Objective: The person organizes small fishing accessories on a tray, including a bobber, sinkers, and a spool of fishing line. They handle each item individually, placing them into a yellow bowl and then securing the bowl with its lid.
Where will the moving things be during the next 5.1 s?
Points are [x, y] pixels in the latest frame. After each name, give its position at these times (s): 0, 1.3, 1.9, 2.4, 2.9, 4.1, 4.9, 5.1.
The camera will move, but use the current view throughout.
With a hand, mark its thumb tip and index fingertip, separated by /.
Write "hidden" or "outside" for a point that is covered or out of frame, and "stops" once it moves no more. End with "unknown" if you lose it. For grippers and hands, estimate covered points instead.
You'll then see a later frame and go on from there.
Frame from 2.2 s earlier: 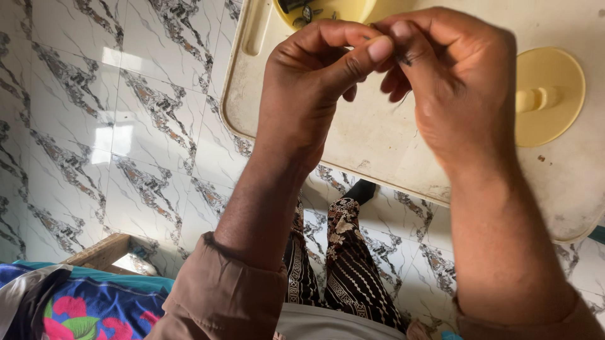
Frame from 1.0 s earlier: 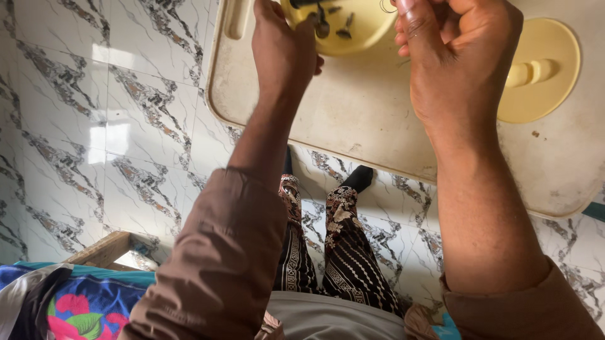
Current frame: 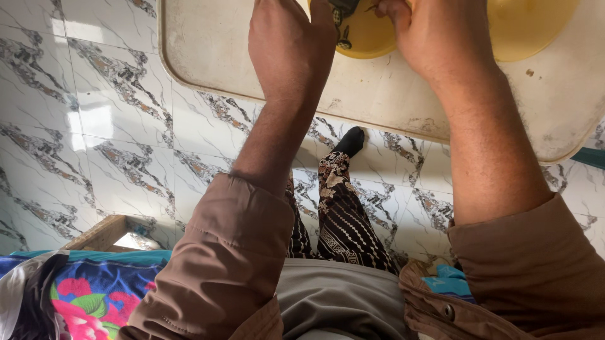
yellow plastic bowl: [361, 17] outside stops
black thread spool: [344, 5] outside outside [333, 8] [336, 6] hidden [330, 18] [330, 18]
left hand: outside [317, 4]/outside [322, 8]/outside [320, 2]/outside outside [319, 10]/outside [320, 9]/outside [326, 21]/outside

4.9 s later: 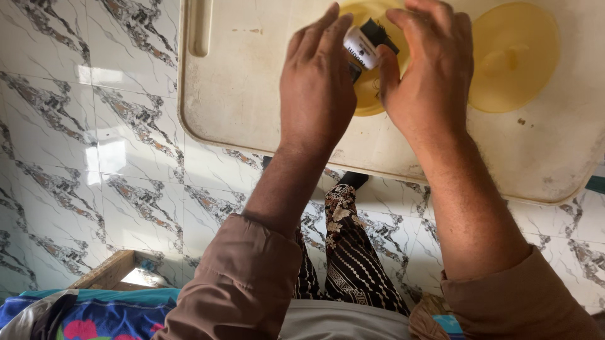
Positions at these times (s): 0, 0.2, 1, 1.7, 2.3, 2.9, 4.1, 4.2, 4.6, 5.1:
black thread spool: [353, 71] [353, 71] [359, 68] [364, 66] [375, 53] [375, 38] [384, 33] [383, 30] [376, 36] [358, 62]
left hand: [340, 54]/[344, 20] [346, 64]/[339, 20] [357, 75]/[372, 28] [344, 69]/[347, 36] [368, 57]/[370, 18] [363, 37]/[356, 15] [356, 33]/[354, 28] [355, 32]/[354, 31] [350, 39]/[346, 36] [335, 47]/[337, 38]
right hand: [385, 56]/[393, 23] [374, 75]/[396, 28] [364, 82]/[385, 30] [381, 71]/[377, 29] [393, 32]/[394, 20] [403, 21]/[402, 21] [371, 43]/[375, 21] [375, 40]/[376, 24] [370, 42]/[369, 18] [354, 73]/[359, 48]

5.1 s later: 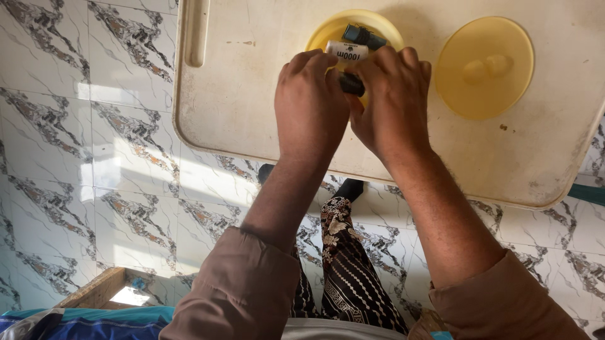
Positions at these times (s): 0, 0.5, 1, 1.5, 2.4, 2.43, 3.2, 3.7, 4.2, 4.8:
white spool labelled 1000m: [347, 52] [341, 55] [354, 56] [363, 47] [360, 43] [360, 43] [367, 55] [358, 52] [356, 58] [348, 72]
black thread spool: [350, 84] [353, 98] stops
left hand: [329, 69]/[331, 61] [353, 77]/[332, 55] [341, 65]/[330, 46] [356, 50]/[350, 28] [370, 49]/[355, 29] [371, 49]/[356, 29] [342, 44]/[347, 41] [338, 48]/[330, 44] [338, 54]/[331, 59] [336, 70]/[325, 73]
right hand: [347, 93]/[352, 70] [359, 79]/[366, 58] [362, 73]/[369, 48] [361, 58]/[377, 34] [387, 34]/[387, 38] [387, 35]/[387, 37] [368, 62]/[380, 37] [373, 61]/[379, 53] [374, 53]/[380, 65] [365, 75]/[376, 70]

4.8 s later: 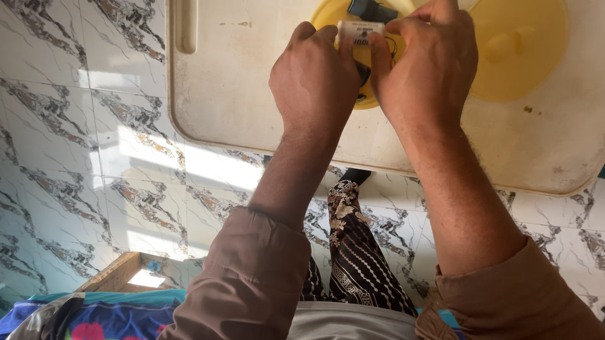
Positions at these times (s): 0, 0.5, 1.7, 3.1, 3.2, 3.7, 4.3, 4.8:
round yellow lid: [514, 45] [514, 45] [525, 38] [395, 36] [382, 35] [377, 46] [375, 43] [372, 39]
white spool labelled 1000m: [360, 35] [379, 31] [379, 31] hidden hidden hidden hidden hidden
left hand: [345, 36]/[332, 39] [356, 58]/[355, 9] [359, 39]/outside [353, 14]/[333, 10] [347, 21]/[321, 6] [337, 34]/[320, 1] [354, 46]/outside [370, 43]/outside
right hand: [378, 40]/[392, 34] [375, 57]/[395, 3] [487, 46]/[520, 20] [453, 13]/[476, 4] [430, 25]/[455, 13] [402, 52]/[449, 6] [388, 55]/[410, 3] [382, 50]/[400, 0]

